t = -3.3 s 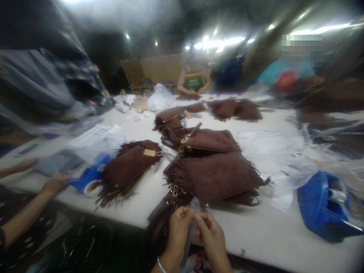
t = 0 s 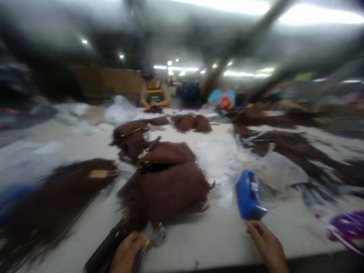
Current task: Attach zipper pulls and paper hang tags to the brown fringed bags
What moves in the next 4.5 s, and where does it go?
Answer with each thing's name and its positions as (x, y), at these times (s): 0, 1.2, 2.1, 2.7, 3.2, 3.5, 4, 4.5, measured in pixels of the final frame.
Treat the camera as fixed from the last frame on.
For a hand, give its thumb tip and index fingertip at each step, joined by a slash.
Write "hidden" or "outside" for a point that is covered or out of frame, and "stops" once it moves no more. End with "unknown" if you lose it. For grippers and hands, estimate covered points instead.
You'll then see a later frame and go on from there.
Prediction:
strap in clear plastic sleeve: (144, 246) (134, 263) (137, 259) (140, 260) (140, 261) (139, 262) (136, 266) (132, 267)
left hand: (148, 235)/(145, 242) (139, 248)/(139, 243) (139, 233)/(138, 246) (139, 240)/(139, 245) (138, 242)/(139, 247) (142, 243)/(143, 244) (143, 242)/(140, 243) (140, 241)/(142, 248)
right hand: (244, 222)/(244, 224) (149, 243)/(136, 242) (150, 238)/(143, 228) (148, 237)/(148, 231) (152, 240)/(147, 232) (152, 240)/(146, 233) (153, 241)/(144, 236) (153, 246)/(145, 241)

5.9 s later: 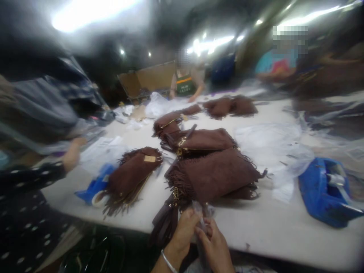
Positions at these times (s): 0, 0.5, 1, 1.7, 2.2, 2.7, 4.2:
left hand: (203, 214)/(205, 214) (198, 214)/(203, 218) (195, 211)/(200, 211) (197, 215)/(200, 220) (193, 211)/(209, 220) (198, 218)/(203, 219) (197, 215)/(198, 219)
right hand: (198, 227)/(200, 222) (202, 227)/(197, 231) (203, 227)/(197, 233) (202, 229)/(197, 233) (200, 228)/(194, 235) (200, 234)/(198, 233) (204, 217)/(203, 226)

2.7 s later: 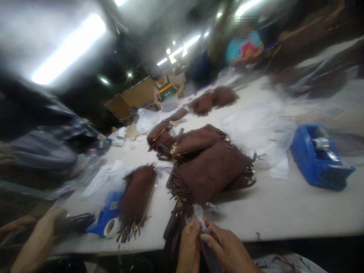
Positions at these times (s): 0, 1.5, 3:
right hand: (205, 237)/(204, 236) (205, 219)/(207, 227) unknown

